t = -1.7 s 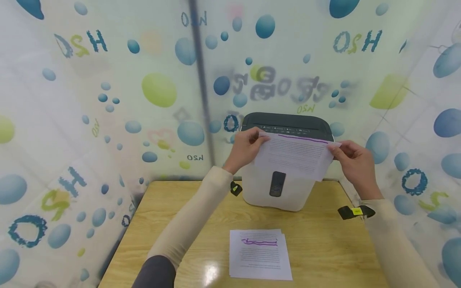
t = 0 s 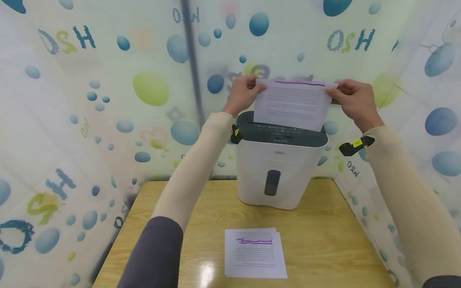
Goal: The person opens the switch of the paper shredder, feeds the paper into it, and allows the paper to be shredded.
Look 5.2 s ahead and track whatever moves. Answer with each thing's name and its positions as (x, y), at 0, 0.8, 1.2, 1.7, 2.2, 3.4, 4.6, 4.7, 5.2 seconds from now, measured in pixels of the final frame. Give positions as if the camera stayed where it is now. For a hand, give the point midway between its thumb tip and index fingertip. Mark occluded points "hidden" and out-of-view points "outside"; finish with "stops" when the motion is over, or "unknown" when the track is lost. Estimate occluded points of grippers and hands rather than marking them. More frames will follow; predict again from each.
printed sheet with a straight purple line: (292, 105) (287, 105) (286, 105) (284, 107) (284, 112) (283, 118) hidden hidden hidden
left hand: (261, 87) (260, 90) (259, 91) (258, 92) (256, 98) (257, 109) (256, 108) unknown
right hand: (322, 90) (314, 90) (312, 91) (311, 93) (309, 101) (307, 113) (303, 115) (303, 117) (310, 128)

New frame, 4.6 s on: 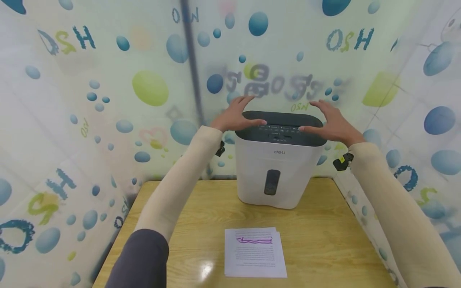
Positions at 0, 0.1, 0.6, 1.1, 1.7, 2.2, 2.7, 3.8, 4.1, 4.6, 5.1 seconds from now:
right hand: (302, 115) (303, 116) (309, 127) (314, 147) (307, 173) (292, 196) (278, 220) (261, 248) (261, 246) (261, 246) (267, 241)

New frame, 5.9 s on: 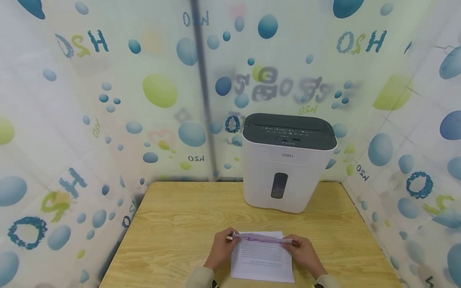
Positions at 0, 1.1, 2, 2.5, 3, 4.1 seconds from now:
printed sheet with a wavy purple scribble: (261, 253) (265, 238) (270, 213) (273, 195) (278, 175) (289, 134)
left hand: (236, 238) (237, 224) (241, 200) (243, 181) (247, 160) (254, 115)
right hand: (278, 243) (284, 225) (289, 204) (294, 186) (302, 170) (319, 128)

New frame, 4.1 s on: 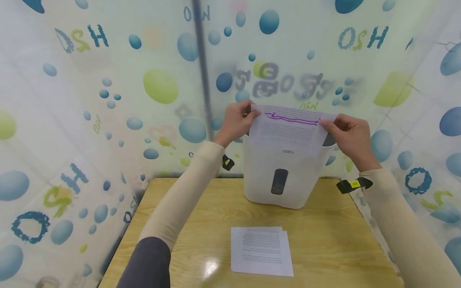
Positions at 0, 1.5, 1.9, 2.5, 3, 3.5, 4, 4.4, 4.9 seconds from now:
printed sheet with a wavy purple scribble: (290, 130) (295, 101) (294, 104) (294, 106) (295, 110) (294, 114) (292, 116) (291, 119) (289, 122)
left hand: (255, 112) (266, 86) (266, 90) (267, 91) (266, 95) (262, 101) (261, 109) (265, 110) (268, 105)
right hand: (320, 125) (320, 90) (319, 94) (319, 99) (319, 101) (316, 108) (315, 115) (313, 115) (308, 110)

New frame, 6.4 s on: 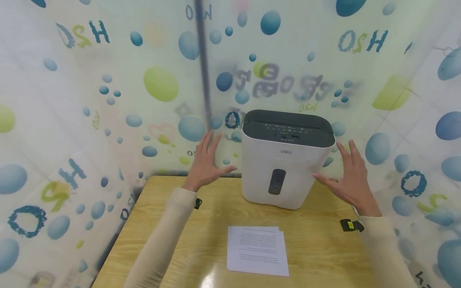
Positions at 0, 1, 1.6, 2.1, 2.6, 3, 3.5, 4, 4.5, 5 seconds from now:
unmarked printed white sheet: (256, 250) (256, 250) (256, 250) (256, 250) (256, 250) (256, 250) (255, 248) (257, 241) (259, 240) (257, 237)
left hand: (224, 150) (228, 204) (236, 229) (242, 249) (242, 257) (242, 257) (243, 254) (242, 249) (237, 240) (229, 232)
right hand: (325, 159) (290, 205) (268, 231) (261, 250) (259, 251) (259, 253) (260, 258) (266, 247) (274, 240) (274, 233)

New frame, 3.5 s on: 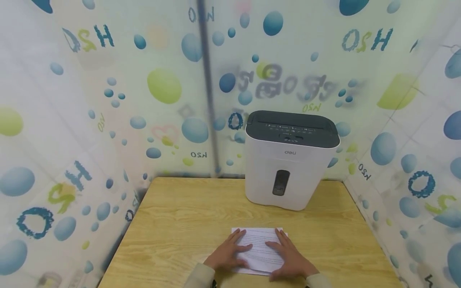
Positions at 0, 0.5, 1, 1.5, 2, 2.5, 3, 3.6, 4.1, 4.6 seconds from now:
unmarked printed white sheet: (259, 250) (261, 243) (263, 241) (260, 238) (262, 230) (266, 219) (269, 206) (275, 189) (283, 172) (287, 158)
left hand: (247, 256) (246, 250) (241, 241) (232, 233) (237, 216) (240, 205) (244, 192) (248, 175) (253, 157) (254, 144)
right hand: (264, 259) (270, 248) (278, 242) (279, 234) (283, 219) (288, 210) (293, 199) (302, 182) (311, 166) (316, 147)

